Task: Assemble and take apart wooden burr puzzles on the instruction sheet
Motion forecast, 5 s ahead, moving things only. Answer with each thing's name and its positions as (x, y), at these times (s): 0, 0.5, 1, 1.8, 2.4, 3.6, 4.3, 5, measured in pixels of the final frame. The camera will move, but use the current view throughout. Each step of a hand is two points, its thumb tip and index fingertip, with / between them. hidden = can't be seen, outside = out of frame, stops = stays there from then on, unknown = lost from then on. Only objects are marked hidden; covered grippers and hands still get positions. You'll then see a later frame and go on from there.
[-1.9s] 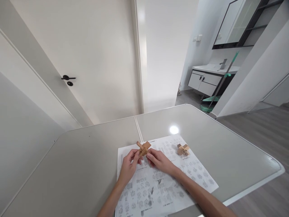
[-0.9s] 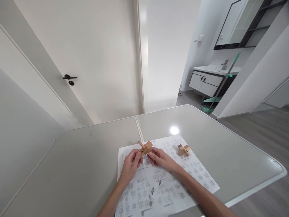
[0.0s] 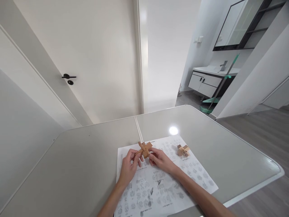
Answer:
flat slotted wooden burr puzzle: (145, 149) (145, 150) (142, 153) (142, 156) stops
left hand: (140, 153)/(139, 157) (139, 153)/(139, 157) (146, 167)/(138, 145) (146, 168)/(140, 147) stops
right hand: (148, 154)/(144, 155) (147, 156)/(145, 158) (147, 158)/(144, 158) (147, 160)/(143, 159) (147, 160)/(143, 159) (146, 160)/(146, 165) (146, 160)/(142, 159) (146, 160)/(141, 158)

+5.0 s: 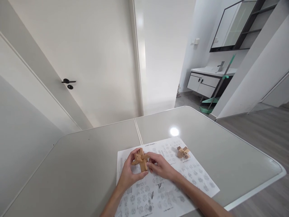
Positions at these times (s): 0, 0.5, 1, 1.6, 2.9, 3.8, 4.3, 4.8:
right hand: (146, 164)/(141, 162) (146, 165)/(141, 162) (146, 165)/(141, 163) (145, 165)/(142, 166) (146, 167)/(143, 167) (147, 165)/(141, 160) (148, 161)/(144, 153) (150, 159)/(146, 159)

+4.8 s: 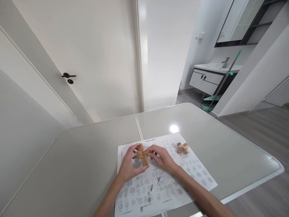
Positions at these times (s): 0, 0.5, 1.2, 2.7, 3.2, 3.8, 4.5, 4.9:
left hand: (146, 164)/(141, 145) (145, 166)/(141, 146) (145, 163)/(140, 145) (147, 162)/(142, 142) (145, 163)/(142, 144) (147, 171)/(141, 145) (144, 160)/(135, 142) (147, 163)/(138, 144)
right hand: (149, 153)/(146, 154) (149, 155)/(145, 154) (148, 151)/(150, 157) (147, 154)/(144, 157) (147, 153)/(147, 157) (146, 160)/(143, 162) (151, 146)/(151, 151) (150, 150)/(149, 149)

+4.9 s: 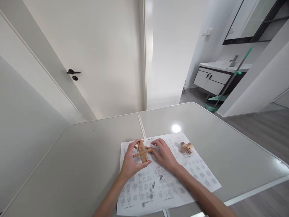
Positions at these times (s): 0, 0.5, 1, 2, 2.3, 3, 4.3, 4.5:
flat slotted wooden burr puzzle: (143, 151) (143, 151) (143, 152) (146, 146) (146, 149) (144, 152) (127, 149) (127, 149)
light notched wooden burr puzzle: (186, 148) (186, 148) (186, 148) (186, 148) (186, 148) (186, 148) (187, 146) (179, 143)
left hand: (149, 160)/(140, 141) (148, 157)/(141, 141) (147, 157)/(142, 140) (138, 150)/(138, 157) (139, 151)/(137, 161) (146, 158)/(144, 145) (149, 159)/(152, 156) (151, 159)/(154, 156)
right hand: (153, 147)/(151, 147) (149, 154)/(148, 156) (150, 155)/(149, 158) (158, 138)/(158, 143) (157, 139)/(158, 142) (153, 146)/(147, 143) (185, 148)/(190, 148) (179, 146)/(182, 150)

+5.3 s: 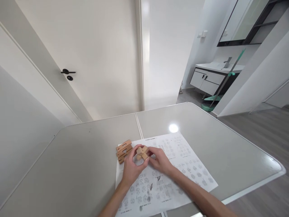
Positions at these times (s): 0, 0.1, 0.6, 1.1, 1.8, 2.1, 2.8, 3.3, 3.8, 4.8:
light notched wooden burr puzzle: (142, 153) (141, 153) (141, 153) (143, 154) (139, 150) (143, 151) (144, 152) (143, 154) (133, 170) (120, 169)
left hand: (146, 158)/(143, 147) (147, 157)/(143, 146) (146, 156)/(141, 147) (148, 155)/(144, 147) (143, 153)/(140, 145) (144, 156)/(140, 144) (139, 161)/(142, 145) (146, 164)/(146, 147) (134, 173)/(139, 161) (124, 166)/(115, 162)
right hand: (148, 158)/(146, 158) (148, 158)/(146, 158) (147, 154)/(144, 151) (143, 164)/(143, 146) (145, 157)/(144, 149) (149, 151)/(146, 152) (152, 146)/(148, 148) (151, 148)/(145, 146) (150, 152)/(146, 152) (167, 158)/(164, 164)

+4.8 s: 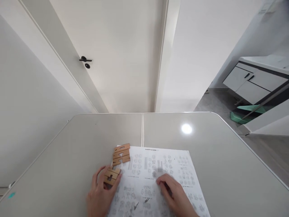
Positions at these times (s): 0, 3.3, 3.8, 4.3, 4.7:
right hand: (161, 183)/(158, 187) (162, 202)/(158, 202) stops

